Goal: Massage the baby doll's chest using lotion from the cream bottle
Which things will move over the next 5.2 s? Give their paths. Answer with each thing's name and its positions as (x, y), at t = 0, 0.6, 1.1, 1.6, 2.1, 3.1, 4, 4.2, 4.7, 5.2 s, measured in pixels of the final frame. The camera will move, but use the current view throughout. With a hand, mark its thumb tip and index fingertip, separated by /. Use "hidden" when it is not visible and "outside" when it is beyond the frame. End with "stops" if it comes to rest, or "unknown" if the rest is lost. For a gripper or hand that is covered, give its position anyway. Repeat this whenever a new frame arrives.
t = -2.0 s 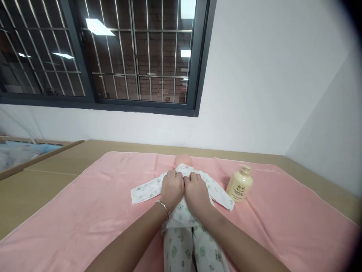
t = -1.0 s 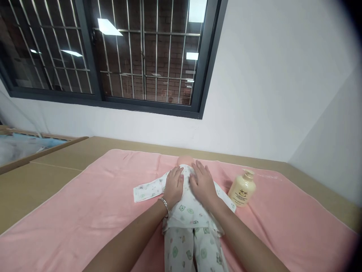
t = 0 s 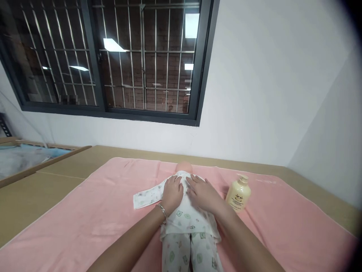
left hand: (181, 184)/(184, 179) (215, 163)/(225, 166) (216, 170)/(226, 174) (193, 176)/(200, 177) (180, 177)/(190, 175) unknown
right hand: (190, 190)/(186, 178) (255, 177)/(247, 165) (244, 179)/(236, 175) (242, 177)/(236, 179) (219, 172)/(219, 161) (186, 222)/(186, 181) (178, 227)/(184, 188) (175, 240)/(175, 188) (181, 196)/(178, 183) (182, 190)/(178, 179)

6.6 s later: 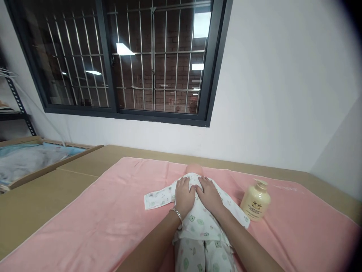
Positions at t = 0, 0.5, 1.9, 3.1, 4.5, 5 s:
right hand: (197, 185)/(198, 178) (198, 189)/(201, 186) (199, 188)/(195, 182) (199, 187)/(199, 179) stops

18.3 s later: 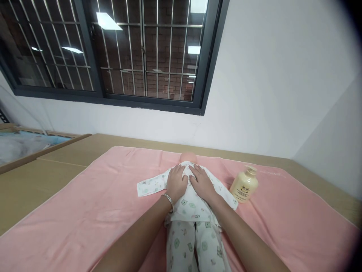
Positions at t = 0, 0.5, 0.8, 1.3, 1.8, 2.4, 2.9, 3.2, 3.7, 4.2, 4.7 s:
right hand: (192, 175)/(189, 166) (192, 175)/(189, 166) (192, 175)/(189, 166) (192, 175)/(189, 166) (192, 176)/(189, 166) (192, 175)/(189, 166) (192, 175)/(189, 166) (191, 175)/(189, 166) (192, 176)/(191, 169) (192, 175)/(191, 171) (191, 177)/(188, 174)

